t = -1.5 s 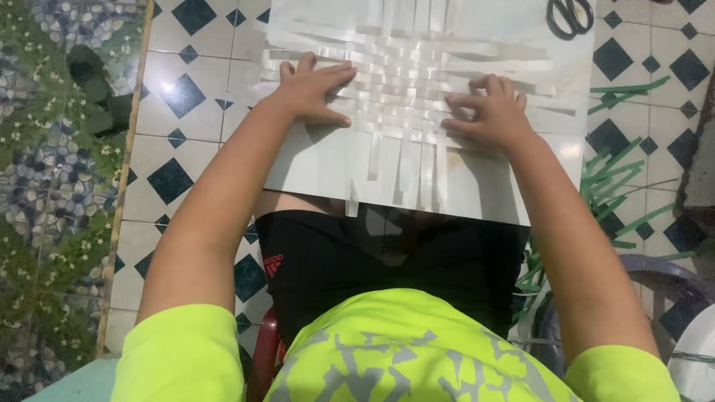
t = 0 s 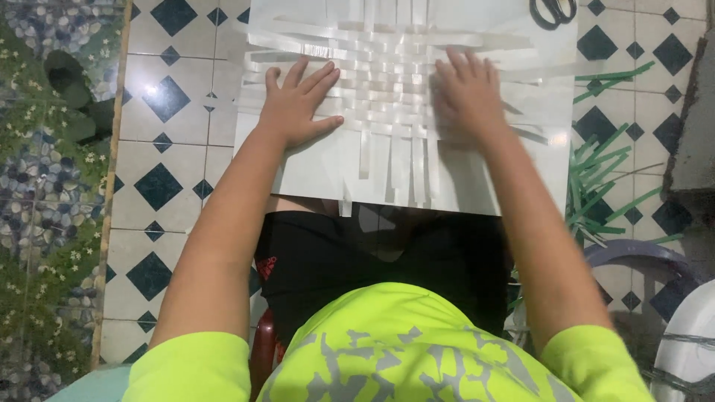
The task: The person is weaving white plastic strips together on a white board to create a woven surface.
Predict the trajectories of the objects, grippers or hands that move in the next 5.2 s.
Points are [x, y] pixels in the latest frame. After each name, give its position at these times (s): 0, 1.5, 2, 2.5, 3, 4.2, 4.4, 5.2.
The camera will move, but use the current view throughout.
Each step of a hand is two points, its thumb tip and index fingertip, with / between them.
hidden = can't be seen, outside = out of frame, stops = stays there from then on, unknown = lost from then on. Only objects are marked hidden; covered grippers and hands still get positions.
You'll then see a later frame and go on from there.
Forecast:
right hand: [439, 93]/[438, 63] [434, 90]/[441, 77] [431, 92]/[441, 82] [455, 41]/[444, 41] [436, 13]/[435, 4] [439, 137]/[437, 113] [437, 137]/[436, 119] [343, 147]/[346, 114]

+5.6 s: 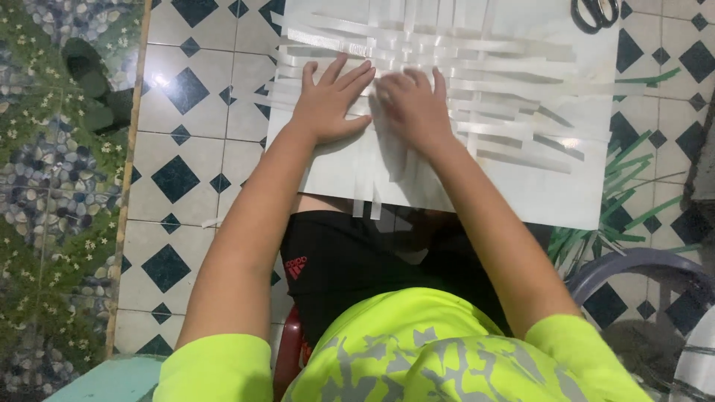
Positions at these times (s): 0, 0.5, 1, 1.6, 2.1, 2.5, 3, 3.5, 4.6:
left hand: [369, 116]/[375, 71] [369, 116]/[370, 66] [372, 114]/[371, 67] [381, 106]/[376, 61] [402, 88]/[387, 50] [455, 95]/[443, 61] [445, 92]/[432, 57] [457, 93]/[445, 58] [449, 81]/[430, 50]
right hand: [381, 101]/[376, 87] [368, 26]/[372, 2] [384, 22]/[386, 9] [419, 156]/[426, 123] [518, 239]/[542, 216] [567, 252]/[594, 245] [525, 261]/[518, 249] [513, 256]/[509, 257] [516, 280]/[510, 278]

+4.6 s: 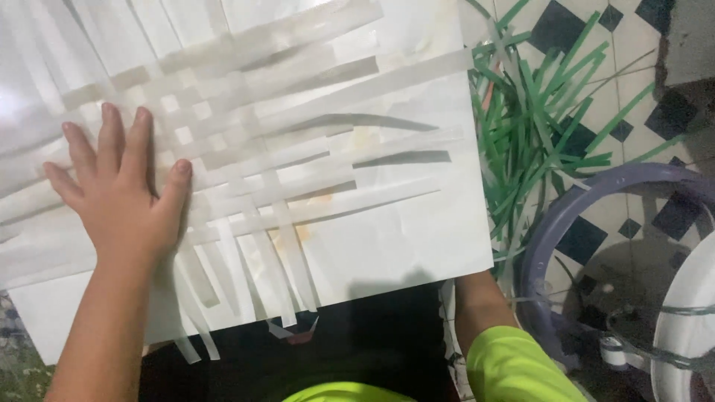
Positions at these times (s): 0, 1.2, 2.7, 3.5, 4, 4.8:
long white plastic strip: hidden [676, 212] outside [440, 266] [391, 254] [393, 244]
left hand: [183, 163]/[147, 112] [148, 203]/[140, 164] outside [281, 297]/[252, 286] [276, 296]/[249, 285] [272, 302]/[248, 294]
right hand: [469, 263]/[464, 260] [692, 308]/[684, 316] outside [415, 374]/[409, 356] [398, 363]/[391, 345] [400, 350]/[394, 335]

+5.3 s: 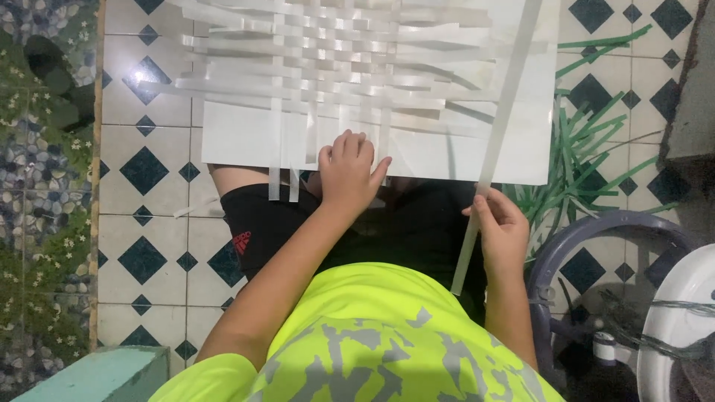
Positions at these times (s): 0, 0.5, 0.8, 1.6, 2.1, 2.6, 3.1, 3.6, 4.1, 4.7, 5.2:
long white plastic strip: [504, 112] [508, 111] [525, 118] [559, 117] [488, 104] [434, 89] [404, 85] [416, 80] [413, 75] stops
left hand: [386, 158]/[370, 156] [385, 158]/[370, 163] [403, 143]/[401, 145] [413, 142]/[411, 126] [412, 140]/[409, 127] [385, 103]/[398, 105] [385, 90]/[395, 87] [396, 107]/[398, 104] [391, 107]/[398, 103] [405, 121]/[405, 81] [417, 128]/[428, 95]
right hand: [476, 198]/[476, 187] [479, 197]/[480, 187] [491, 197]/[493, 189] [512, 170]/[524, 163] [472, 154]/[480, 146] [419, 152]/[423, 142] [392, 159]/[396, 155] [414, 109]/[421, 105] [405, 105]/[408, 108] [427, 105]/[423, 100] [446, 118]/[442, 114]

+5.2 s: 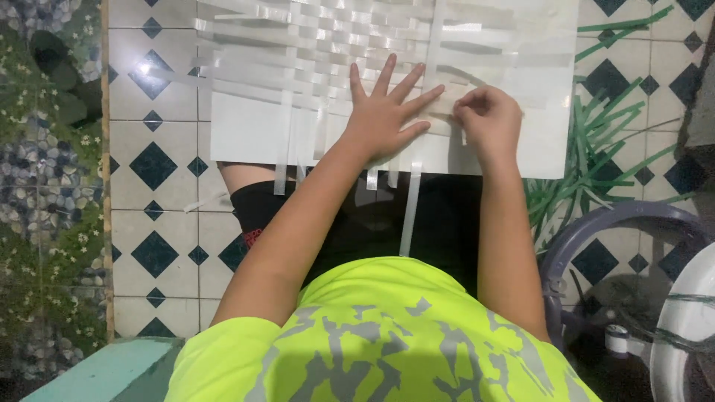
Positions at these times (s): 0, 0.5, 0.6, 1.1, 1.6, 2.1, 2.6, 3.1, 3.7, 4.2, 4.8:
long white plastic strip: [431, 65] [428, 69] [429, 69] [452, 66] [484, 60] [513, 88] [531, 86] [516, 78] [490, 65] [466, 51] [467, 56]
left hand: [432, 122]/[443, 87] [418, 105]/[426, 67] [411, 104]/[418, 73] [410, 99]/[419, 105] [414, 94]/[410, 102] [429, 103]/[429, 89] [431, 100]/[422, 90] [434, 97]/[425, 89] [437, 50]/[427, 88] [435, 54]/[427, 87] [416, 95]/[422, 97]
right hand: [462, 110]/[458, 106] [458, 94]/[461, 89] [443, 86]/[443, 80] [440, 87]/[447, 90] [450, 82]/[459, 90] [477, 98]/[479, 101] [493, 101]/[488, 103] [499, 90]/[498, 96] [470, 88]/[471, 94] [460, 67]/[456, 65] [471, 62]/[468, 70]

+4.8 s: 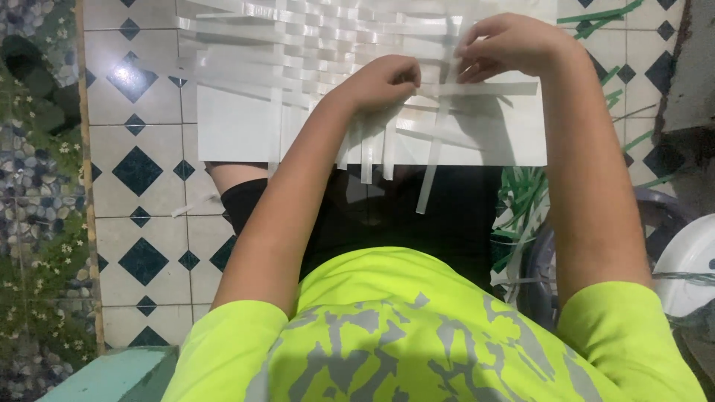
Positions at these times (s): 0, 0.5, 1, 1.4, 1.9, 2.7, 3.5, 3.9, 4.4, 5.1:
long white plastic strip: [456, 47] [435, 45] [416, 45] [422, 46] [418, 46] [422, 44] [404, 42] [405, 43] [434, 49] [440, 55]
left hand: [407, 87]/[413, 90] [403, 91]/[418, 96] [399, 92]/[416, 91] [409, 92]/[420, 95] [419, 129]/[418, 93] [390, 72]/[395, 68] [393, 86]/[402, 76] [389, 79]/[401, 82] [383, 92]/[400, 95] [383, 109]/[403, 64]
right hand: [460, 54]/[457, 62] [438, 46]/[436, 59] [435, 53]/[423, 60] [439, 47]/[426, 53] [432, 42]/[423, 48] [416, 85]/[424, 94] [418, 76]/[420, 83] [412, 80]/[432, 84] [442, 76]/[442, 77] [444, 80]/[444, 82]

